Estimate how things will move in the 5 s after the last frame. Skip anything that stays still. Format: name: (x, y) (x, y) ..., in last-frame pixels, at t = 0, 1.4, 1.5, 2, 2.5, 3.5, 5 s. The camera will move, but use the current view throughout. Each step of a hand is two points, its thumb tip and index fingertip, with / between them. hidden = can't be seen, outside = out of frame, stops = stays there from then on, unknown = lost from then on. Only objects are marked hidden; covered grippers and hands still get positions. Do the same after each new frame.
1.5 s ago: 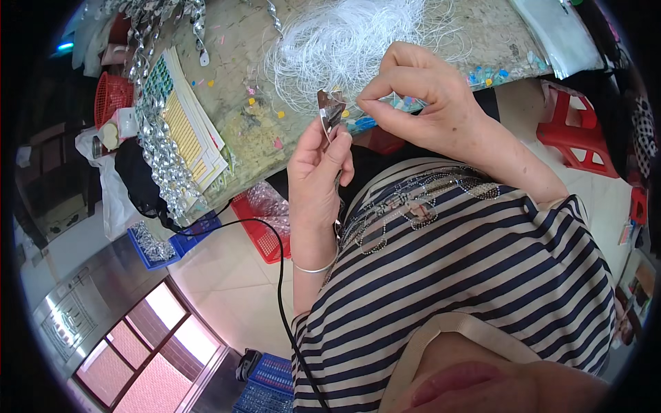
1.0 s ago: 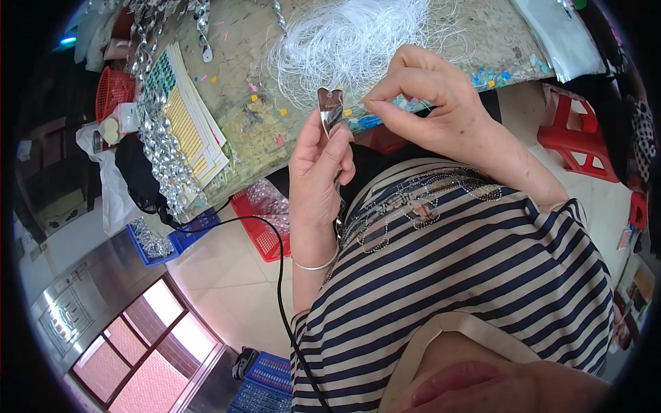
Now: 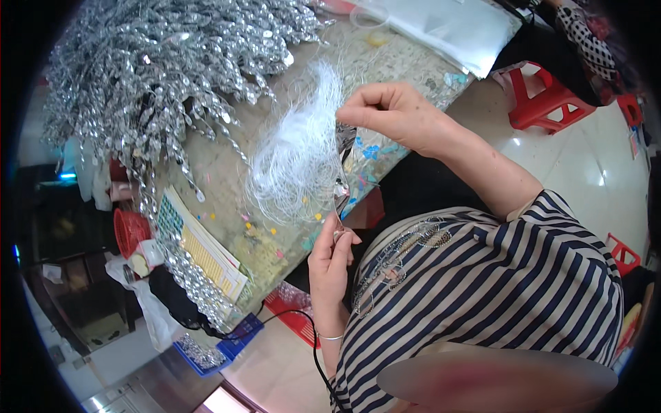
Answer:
twisted silver strip: (343, 186) (458, 37) stops
twisted silver strip: hidden outside outside outside outside (309, 253) (303, 269)
left hand: (346, 238)/(335, 210) (368, 239)/(364, 221) (368, 239)/(365, 220) (369, 237)/(364, 219) (356, 234)/(353, 216) (319, 233)/(311, 208) (342, 232)/(345, 224)
right hand: (342, 118)/(341, 125) (444, 6)/(452, 13) outside outside/(461, 3) outside (321, 209)/(303, 205) (352, 246)/(304, 224)

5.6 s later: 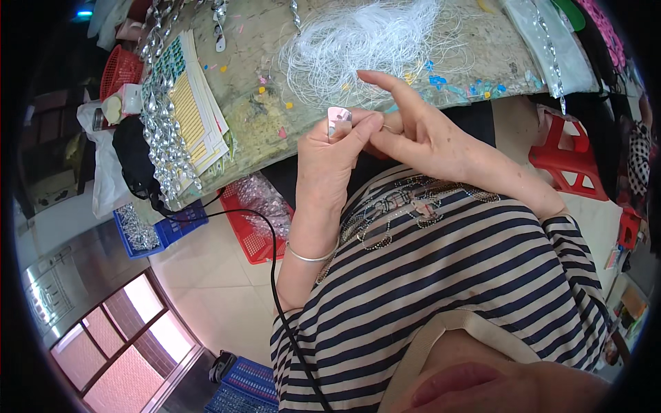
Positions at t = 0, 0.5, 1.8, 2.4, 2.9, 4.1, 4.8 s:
twisted silver strip: (335, 139) (322, 135) (342, 156) (341, 159) (352, 152) hidden (304, 174)
thin white string: hidden (371, 115) (369, 100) (369, 102) (366, 111) (356, 121) (372, 118)
left hand: (376, 122)/(374, 116) (359, 117)/(355, 110) (347, 123)/(347, 99) (346, 125)/(345, 105) (362, 135)/(355, 109) (372, 138)/(373, 122) (299, 158)/(302, 152)
right hand: (380, 136)/(363, 81) (383, 122)/(376, 120) (387, 107)/(384, 102) (387, 106)/(391, 104) (382, 113)/(384, 112) (366, 117)/(363, 121) (447, 77)/(442, 78)

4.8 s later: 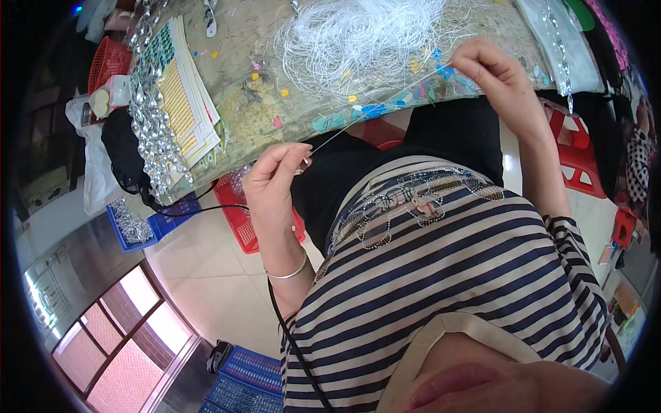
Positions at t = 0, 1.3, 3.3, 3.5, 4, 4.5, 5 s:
twisted silver strip: (302, 167) (287, 197) stops
thin white string: (377, 108) (363, 104) (366, 122) (368, 127) (375, 119) (372, 111) (371, 109)
left hand: (296, 150)/(299, 143) (356, 127)/(362, 119) (377, 139)/(383, 129) (379, 141)/(386, 131) (381, 144)/(388, 133) (366, 119)/(369, 108) (362, 122)/(364, 112)
right hand: (460, 68)/(453, 68) (380, 111)/(367, 107) (379, 106)/(369, 107) (378, 117)/(367, 114) (383, 102)/(376, 104) (381, 106)/(375, 105) (388, 90)/(374, 101)

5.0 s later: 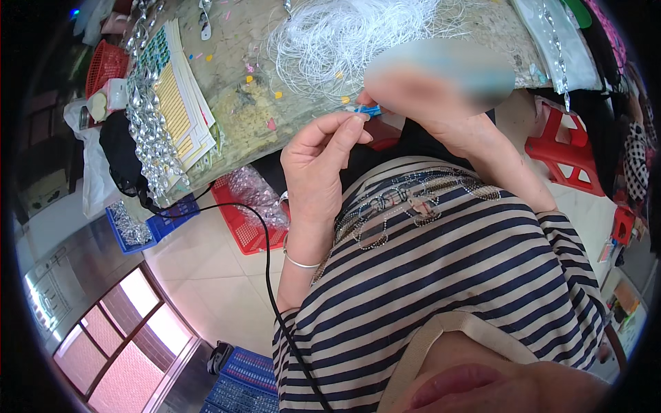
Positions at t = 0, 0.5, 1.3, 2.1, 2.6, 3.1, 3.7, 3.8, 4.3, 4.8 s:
right hand: (378, 91)/(364, 102) (373, 105)/(362, 113) (374, 111)/(372, 109) (377, 111)/(377, 118) (369, 136)/(365, 129) (372, 110)/(376, 114) (371, 111)/(367, 106) (371, 118)/(368, 111) (373, 119)/(371, 110) (369, 118)/(369, 119)

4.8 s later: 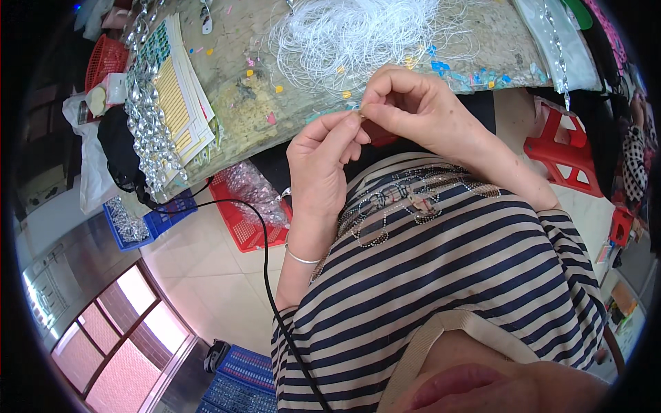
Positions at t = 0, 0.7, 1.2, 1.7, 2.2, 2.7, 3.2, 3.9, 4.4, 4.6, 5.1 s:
twisted silver strip: (286, 192) hidden hidden (286, 194) (283, 197) (286, 206) (310, 147) (141, 128) hidden hidden hidden
twisted silver strip: (289, 4) (289, 4) (289, 4) (289, 4) (289, 4) (289, 4) (289, 4) (289, 4) (289, 4) outside (246, 104)
thin white string: (360, 113) (359, 115) (363, 117) (363, 113) (373, 114) (401, 102) hidden hidden hidden hidden hidden
left hand: (349, 121)/(354, 113) (347, 122)/(351, 111) (352, 122)/(359, 115) (362, 122)/(364, 115) (365, 123)/(371, 118) (372, 156)/(376, 143) (302, 179)/(305, 165) (153, 139)/(138, 134) (245, 142)/(235, 128) (261, 137)/(258, 122) (205, 78)/(198, 65)
right hand: (371, 111)/(371, 113) (375, 121)/(362, 113) (377, 114)/(363, 111) (374, 107)/(365, 109) (374, 88)/(373, 102) outside/(453, 5) outside (363, 39)/(355, 44) outside outside (335, 133)/(312, 109)

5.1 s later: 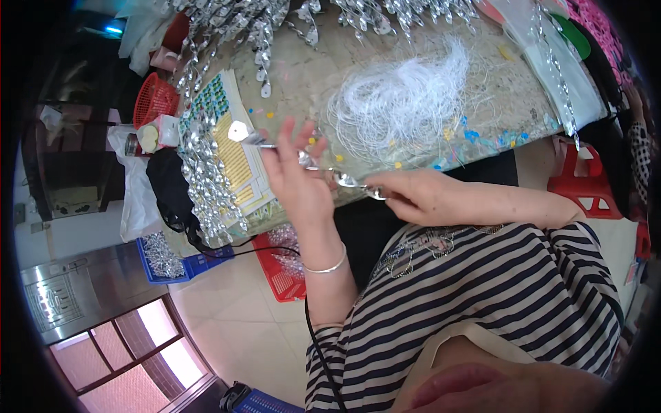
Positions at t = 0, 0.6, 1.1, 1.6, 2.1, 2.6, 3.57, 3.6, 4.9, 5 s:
twisted silver strip: (325, 171) (317, 216) (337, 225) (344, 197) (333, 196) (347, 185) (370, 176) (370, 176) (361, 182) (362, 182)
thin white string: hidden hidden hidden (378, 160) (400, 160) (392, 161) (391, 141) (391, 141) (388, 148) (389, 148)
left hand: (283, 141)/(271, 127) (308, 198)/(313, 180) (337, 209)/(345, 195) (363, 184)/(353, 161) (362, 183)/(363, 175) (373, 172)/(373, 168) (381, 170)/(367, 140) (381, 170)/(368, 140) (372, 175)/(359, 149) (373, 176)/(359, 149)
right hand: (391, 196)/(373, 176) (346, 134)/(345, 128) (333, 123)/(334, 118) (381, 137)/(386, 142) (429, 118)/(430, 124) (428, 124)/(422, 103) (410, 145)/(405, 142) (409, 144)/(405, 142) (408, 151)/(408, 147) (408, 151)/(408, 146)

